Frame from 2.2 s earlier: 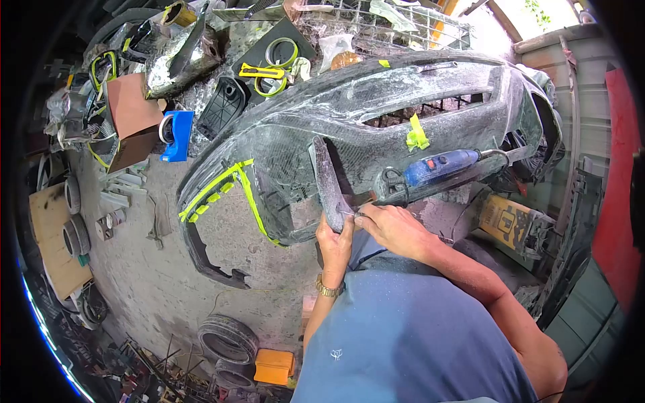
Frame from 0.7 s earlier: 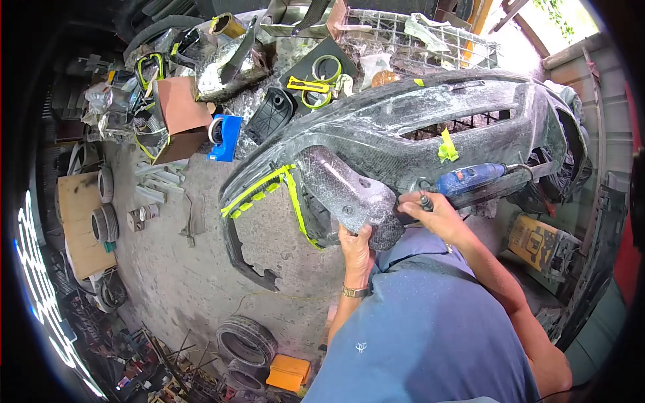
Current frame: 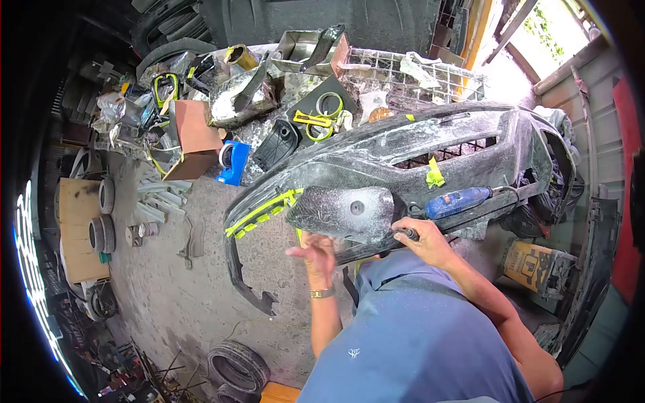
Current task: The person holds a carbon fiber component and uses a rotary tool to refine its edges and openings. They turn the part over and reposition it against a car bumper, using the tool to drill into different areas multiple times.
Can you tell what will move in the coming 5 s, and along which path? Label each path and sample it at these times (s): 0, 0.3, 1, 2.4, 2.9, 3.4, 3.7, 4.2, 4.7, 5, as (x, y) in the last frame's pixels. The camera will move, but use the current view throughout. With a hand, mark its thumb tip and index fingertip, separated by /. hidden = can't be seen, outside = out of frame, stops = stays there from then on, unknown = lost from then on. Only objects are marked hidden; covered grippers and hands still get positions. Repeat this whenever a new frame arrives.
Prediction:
dusty carbon fiber cover with two holes: (345, 213) (347, 225) (359, 230) (420, 249) (426, 244) (402, 249) (363, 242) (369, 241) stops
black flex-shaft rotary tool handpiece: (411, 235) (414, 229) (423, 224) (457, 225) (459, 221) (459, 224) (428, 254) (432, 262) (430, 267) (428, 269)
left hand: (285, 254)/(311, 219) (297, 239)/(309, 221) (321, 232)/(324, 223) (429, 291)/(434, 289) (437, 287)/(440, 283) (419, 292)/(417, 277) (347, 267)/(339, 250) (345, 257)/(337, 241) (352, 266)/(342, 249) (355, 268)/(342, 250)
right hand: (396, 238)/(393, 227) (399, 235)/(396, 226) (419, 229)/(414, 223) (461, 205)/(452, 212) (465, 200)/(454, 208) (467, 211)/(454, 219) (415, 253)/(416, 247) (409, 262)/(414, 254) (407, 266)/(411, 257) (406, 267)/(410, 258)

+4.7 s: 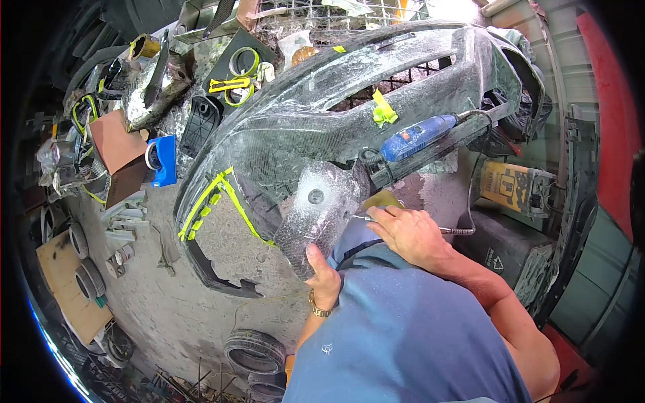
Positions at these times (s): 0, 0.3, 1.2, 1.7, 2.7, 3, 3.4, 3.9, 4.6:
black flex-shaft rotary tool handpiece: (401, 225) (399, 227) (398, 231) (396, 232) (394, 232) (392, 235) (392, 235) (392, 236) (393, 231)
right hand: (373, 229)/(376, 216) (372, 230)/(374, 217) (373, 231)/(377, 219) (372, 232)/(376, 222) (373, 232)/(375, 227) stops

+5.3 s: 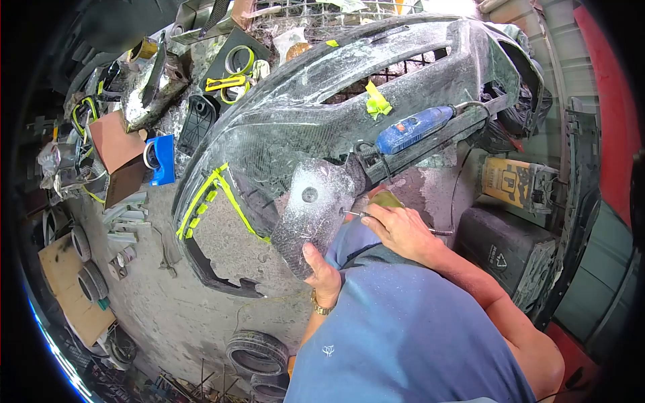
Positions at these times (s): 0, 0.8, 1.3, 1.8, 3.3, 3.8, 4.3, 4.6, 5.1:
dusty carbon fiber cover with two holes: (315, 210) (316, 210) (322, 199) (315, 196) (324, 204) stops
black flex-shaft rotary tool handpiece: (391, 222) (389, 224) (399, 185) (380, 158) (398, 217) stops
left hand: (306, 245)/(293, 225) (308, 245)/(293, 224) (273, 249)/(286, 223) (257, 269)/(275, 214) (313, 251)/(303, 240) stops
right hand: (367, 224)/(372, 219) (367, 224)/(371, 218) (390, 155)/(374, 153) (365, 127)/(357, 136) (370, 217)/(376, 210) stops

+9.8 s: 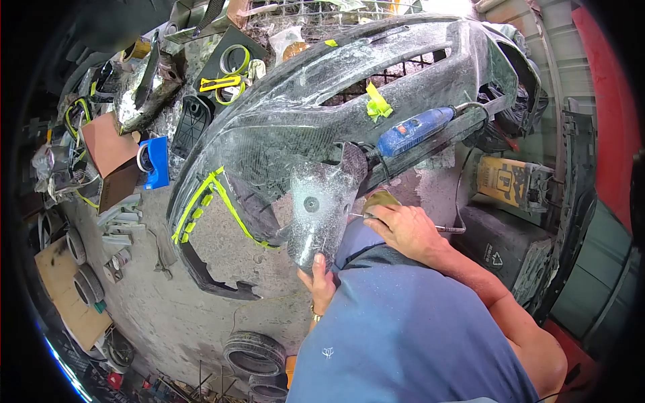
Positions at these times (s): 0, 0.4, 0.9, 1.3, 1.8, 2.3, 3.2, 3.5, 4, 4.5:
left hand: (315, 255)/(302, 247) (321, 250)/(318, 234) (323, 249)/(321, 235) stops

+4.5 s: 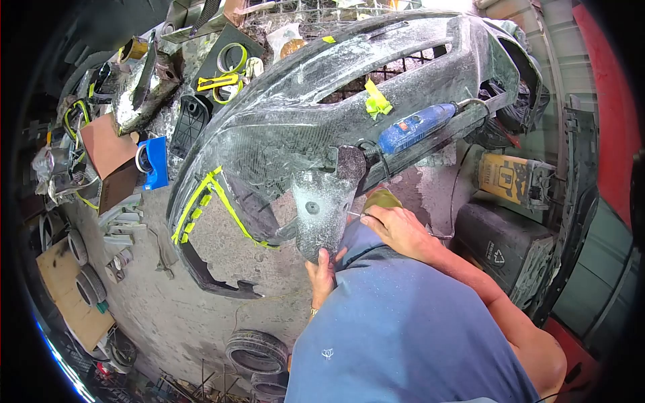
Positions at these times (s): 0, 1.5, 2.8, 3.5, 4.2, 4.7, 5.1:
dusty carbon fiber cover with two holes: (324, 205) (325, 205) (326, 205) (325, 202) (308, 203) (304, 207) (326, 218)
black flex-shaft rotary tool handpiece: (389, 225) (390, 222) (389, 228) (408, 183) (386, 177) (374, 187) (388, 198)
left hand: (321, 249)/(323, 235) (320, 250)/(322, 235) (322, 250)/(321, 235) (308, 258)/(318, 237) (320, 271)/(320, 237) (319, 273)/(314, 243) (300, 284)/(322, 239)
right hand: (366, 220)/(373, 220) (367, 219)/(372, 218) (365, 223)/(371, 226) (383, 183)/(382, 183) (355, 157)/(346, 146) (347, 159)/(349, 156) (357, 174)/(355, 163)

